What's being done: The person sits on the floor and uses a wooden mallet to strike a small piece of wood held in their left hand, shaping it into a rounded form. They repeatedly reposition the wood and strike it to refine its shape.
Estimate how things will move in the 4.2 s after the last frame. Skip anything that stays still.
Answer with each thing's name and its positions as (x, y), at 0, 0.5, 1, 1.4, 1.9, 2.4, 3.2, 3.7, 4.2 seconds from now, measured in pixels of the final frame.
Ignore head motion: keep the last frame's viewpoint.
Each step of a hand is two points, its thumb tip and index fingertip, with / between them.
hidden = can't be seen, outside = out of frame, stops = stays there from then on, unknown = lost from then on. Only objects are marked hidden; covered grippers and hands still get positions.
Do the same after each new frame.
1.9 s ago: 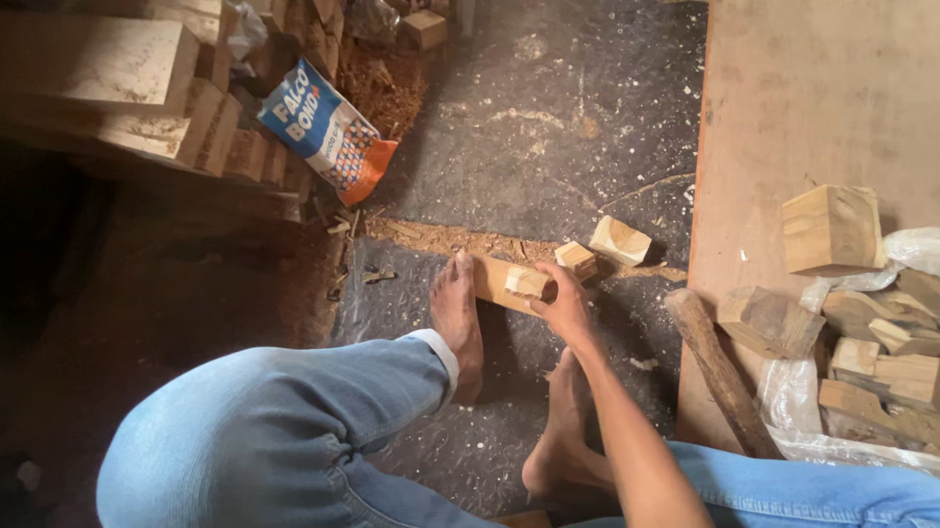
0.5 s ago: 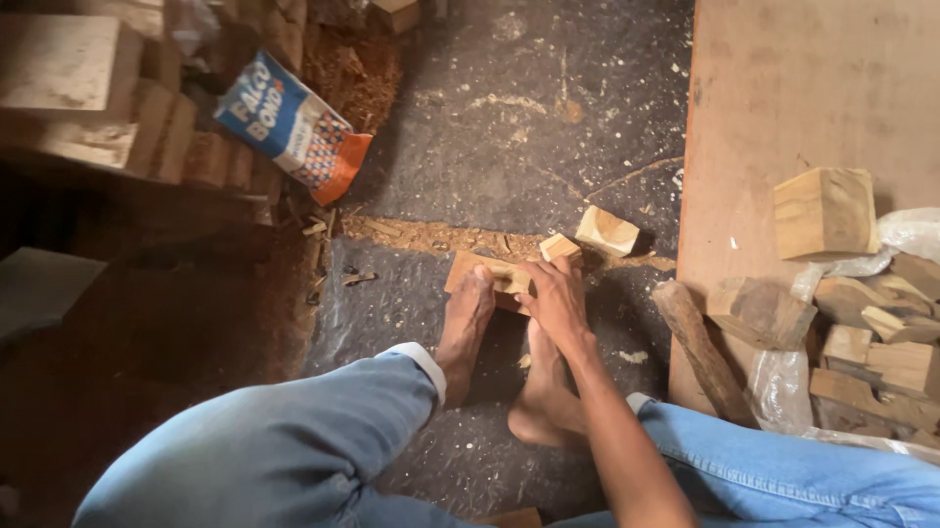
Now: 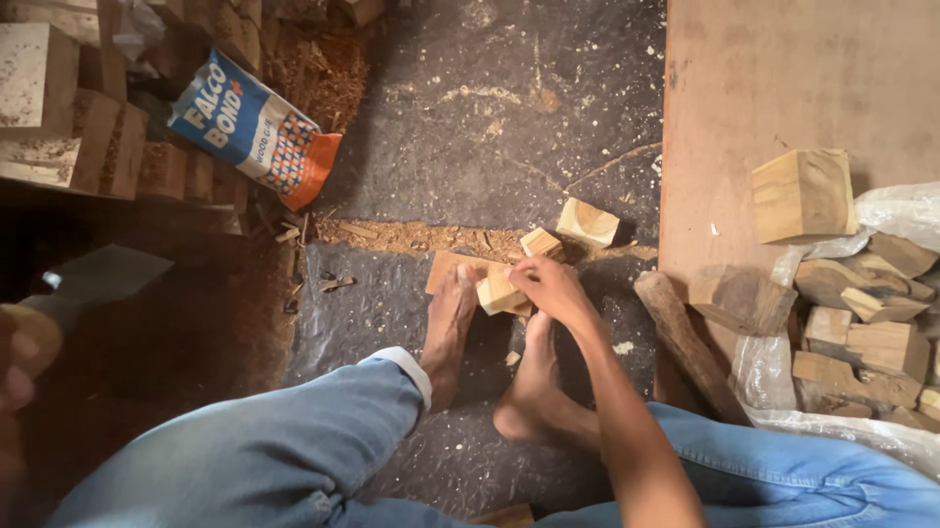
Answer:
wooden club mallet: (692, 348) (692, 348) (692, 348) (692, 348) (692, 348) (683, 347) (896, 455) (863, 373) hidden
wide chisel with wooden handle: (51, 308) (90, 290) (261, 191) (429, 227) (479, 274) (499, 253) (501, 246) (505, 254) (530, 242)
left hand: (465, 261)/(478, 272) (467, 278)/(469, 288) (378, 191)/(371, 177) (492, 223)/(469, 231) (535, 298)/(506, 287) (545, 275)/(523, 270) (550, 278)/(531, 267) (554, 276)/(524, 278) (570, 270)/(550, 271)
right hand: (512, 275)/(517, 270) (523, 278)/(524, 256) (508, 299)/(520, 252) (570, 310)/(575, 300) (705, 346)/(713, 337) (688, 394)/(709, 379) (709, 428)/(731, 435) (705, 463)/(716, 481) (702, 439)/(733, 423)

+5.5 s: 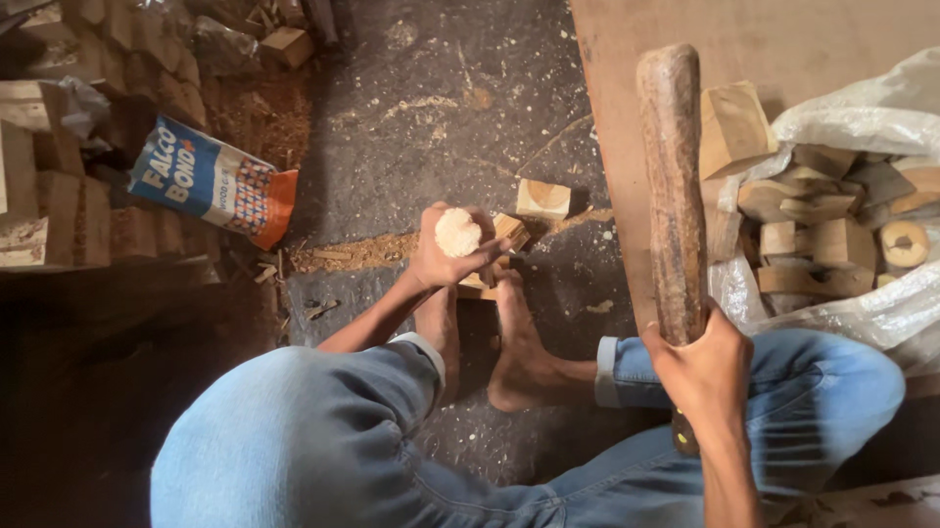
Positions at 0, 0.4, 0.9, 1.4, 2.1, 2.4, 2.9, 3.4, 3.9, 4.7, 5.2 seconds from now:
wooden club mallet: (677, 227) (714, 210) (596, 225) (673, 156) (693, 180) (872, 290) (571, 241) (672, 161) (841, 181) (530, 189) (594, 260)
wide chisel with wooden handle: (458, 235) (460, 216) (451, 217) (442, 218) (440, 196) (471, 215) (468, 229) (460, 232) (459, 204) (459, 201) (447, 212)
left hand: (506, 243)/(486, 243) (505, 224)/(490, 229) (505, 211)/(505, 207) (493, 226)/(482, 231) (483, 203)/(474, 212) (511, 232)/(492, 236) (511, 229)/(502, 204) (505, 242)/(485, 245) (501, 217)/(483, 226) (496, 217)/(484, 216) (490, 222)/(484, 214)
right hand: (651, 323)/(678, 306) (674, 314)/(696, 308) (624, 244)/(661, 203) (675, 274)/(707, 244) (681, 290)/(714, 264) (818, 268)/(812, 275) (637, 298)/(664, 270) (671, 279)/(702, 251) (728, 216)/(734, 238) (604, 278)/(636, 262) (627, 295)/(648, 243)

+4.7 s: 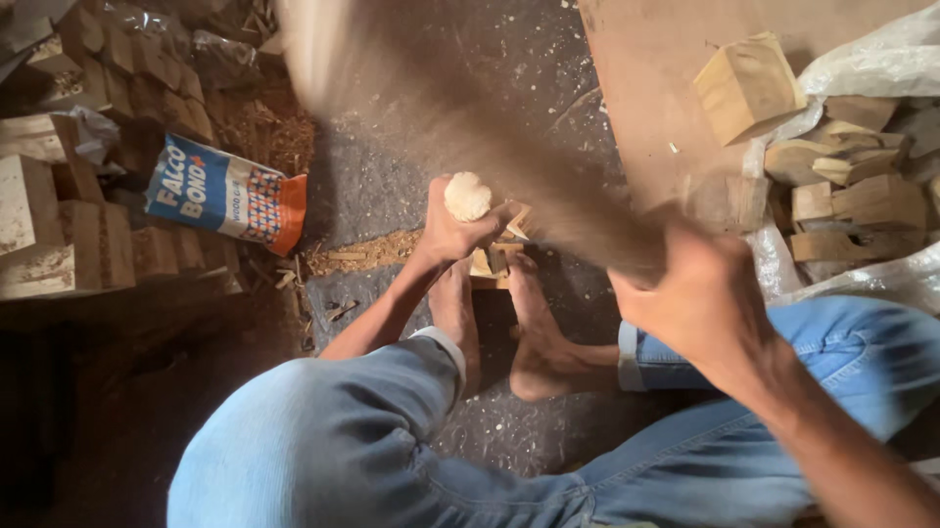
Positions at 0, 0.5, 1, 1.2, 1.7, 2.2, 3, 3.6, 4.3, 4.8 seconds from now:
wooden club mallet: (536, 183) (608, 252) (709, 157) (697, 169) (878, 210) (595, 267) (631, 188) (569, 274) (690, 183) (939, 281)
wide chisel with wooden handle: (467, 199) (456, 213) (443, 228) (449, 229) (449, 212) (461, 217) (478, 225) (469, 230) (459, 235) (465, 202)
left hand: (505, 212)/(494, 213) (500, 218)/(494, 210) (496, 227)/(482, 234) (498, 232)/(483, 236) (498, 213)/(484, 222) (509, 220)/(501, 220) (517, 230)/(501, 236) (513, 244)/(505, 211) (506, 244)/(489, 245) (511, 214)/(494, 223)
right hand: (621, 269)/(653, 250) (645, 286)/(663, 231) (682, 286)/(710, 274) (669, 292)/(697, 277) (761, 264)/(779, 269) (652, 290)/(678, 263) (667, 303)/(702, 274) (623, 318)/(641, 294) (676, 311)/(698, 297) (853, 236)/(881, 251)

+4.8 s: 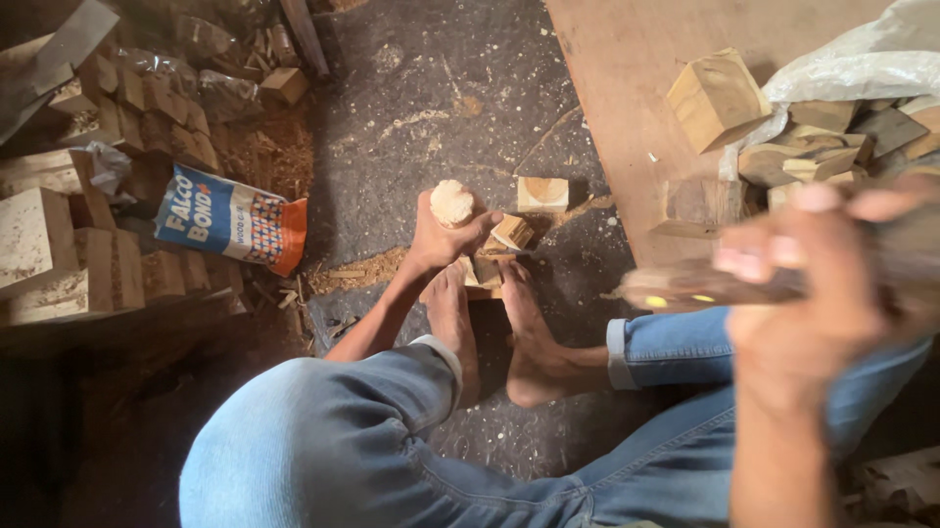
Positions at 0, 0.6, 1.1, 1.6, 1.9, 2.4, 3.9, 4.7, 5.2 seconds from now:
wooden club mallet: (889, 257) (668, 160) (576, 266) (574, 237) (614, 175) (664, 180) (699, 171) (580, 164) (637, 248)
wide chisel with wooden handle: (452, 205) (466, 218) (466, 234) (471, 217) (427, 226) (440, 242) (464, 205) (476, 223) (419, 226)
left hand: (497, 216)/(481, 225) (508, 228)/(492, 236) (502, 229)/(493, 220) (501, 232)/(483, 203) (479, 228)/(466, 233) (486, 245)/(470, 247) (501, 213)/(489, 218) (511, 231)/(496, 228) (473, 217)/(453, 223)
right hand: (808, 219)/(835, 231) (614, 278)/(640, 271) (611, 301)/(633, 261) (638, 292)/(661, 258) (628, 285)/(656, 267) (654, 297)/(680, 275) (635, 244)/(653, 249) (623, 270)/(649, 247) (677, 336)/(699, 318)

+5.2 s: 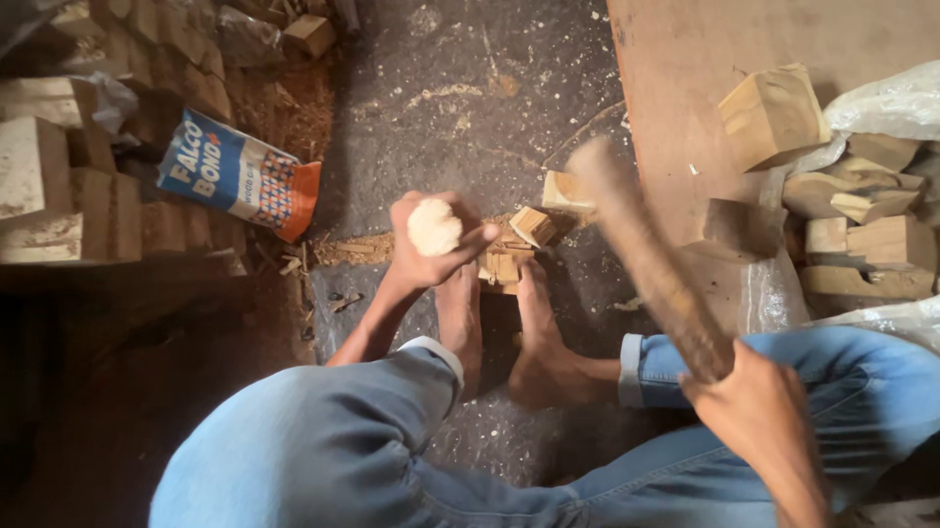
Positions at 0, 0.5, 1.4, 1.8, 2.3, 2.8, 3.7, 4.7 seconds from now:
wooden club mallet: (664, 286) (614, 401) (556, 410) stops
wide chisel with wooden handle: (435, 230) (364, 259) (360, 312) (348, 294) (351, 295) (355, 297) (349, 293) (361, 290)
small wood block: (501, 268) (501, 268) (490, 259) (488, 260) (489, 262) (489, 263) (480, 264) (492, 259)
left hand: (494, 229)/(472, 232) (416, 229)/(404, 246) (464, 257)/(465, 254) (398, 269)/(383, 281) (401, 268)/(386, 283) (404, 269)/(389, 284) (396, 267)/(382, 284) (414, 267)/(398, 280)
right hand: (684, 377)/(709, 361) (648, 408)/(612, 381) (486, 275)/(487, 241) (493, 256)/(490, 241) (490, 285)/(490, 246) (490, 285)/(492, 248) (488, 261)/(487, 249) (487, 278)/(485, 234)

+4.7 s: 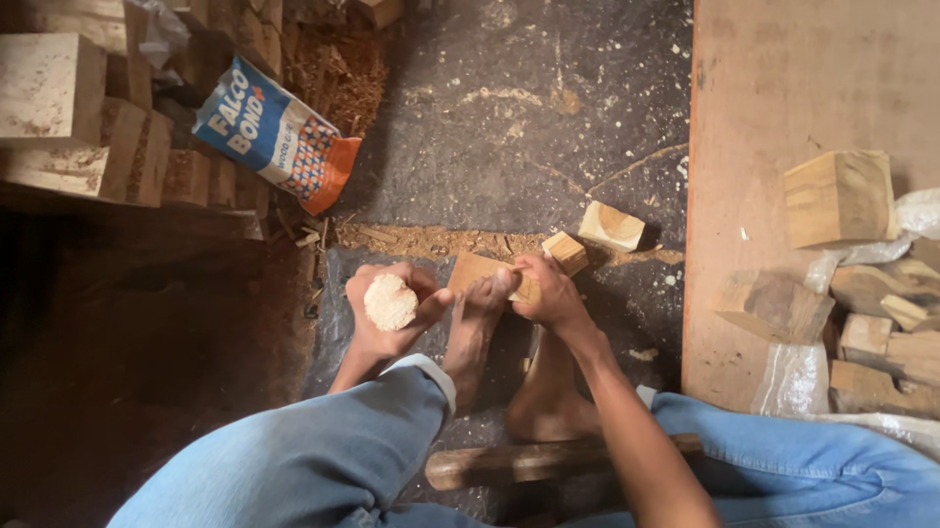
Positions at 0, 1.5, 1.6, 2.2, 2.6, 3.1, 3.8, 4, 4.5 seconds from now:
wooden club mallet: (558, 459) outside outside outside (921, 289) (639, 285) (754, 229) (651, 298) (667, 232)
wide chisel with wooden handle: (391, 302) (535, 233) (537, 233) (540, 246) (543, 249) (557, 254) (538, 253) (533, 268) (553, 251)
small wood block: (526, 289) (515, 331) stops
left hand: (449, 289)/(430, 299) (577, 253)/(557, 253) (577, 252)/(558, 252) (575, 267)/(556, 263) (579, 269)/(558, 267) (585, 278)/(574, 267) (571, 273)/(553, 268) (571, 283)/(554, 279) (586, 273)/(571, 267)
right hand: (510, 298)/(518, 253) (840, 441)/(900, 406) (819, 415)/(878, 378) (801, 375)/(820, 392) (767, 373)/(791, 386) (707, 376)/(750, 346) (696, 344)/(746, 320) (719, 362)/(766, 336) (689, 374)/(727, 343)

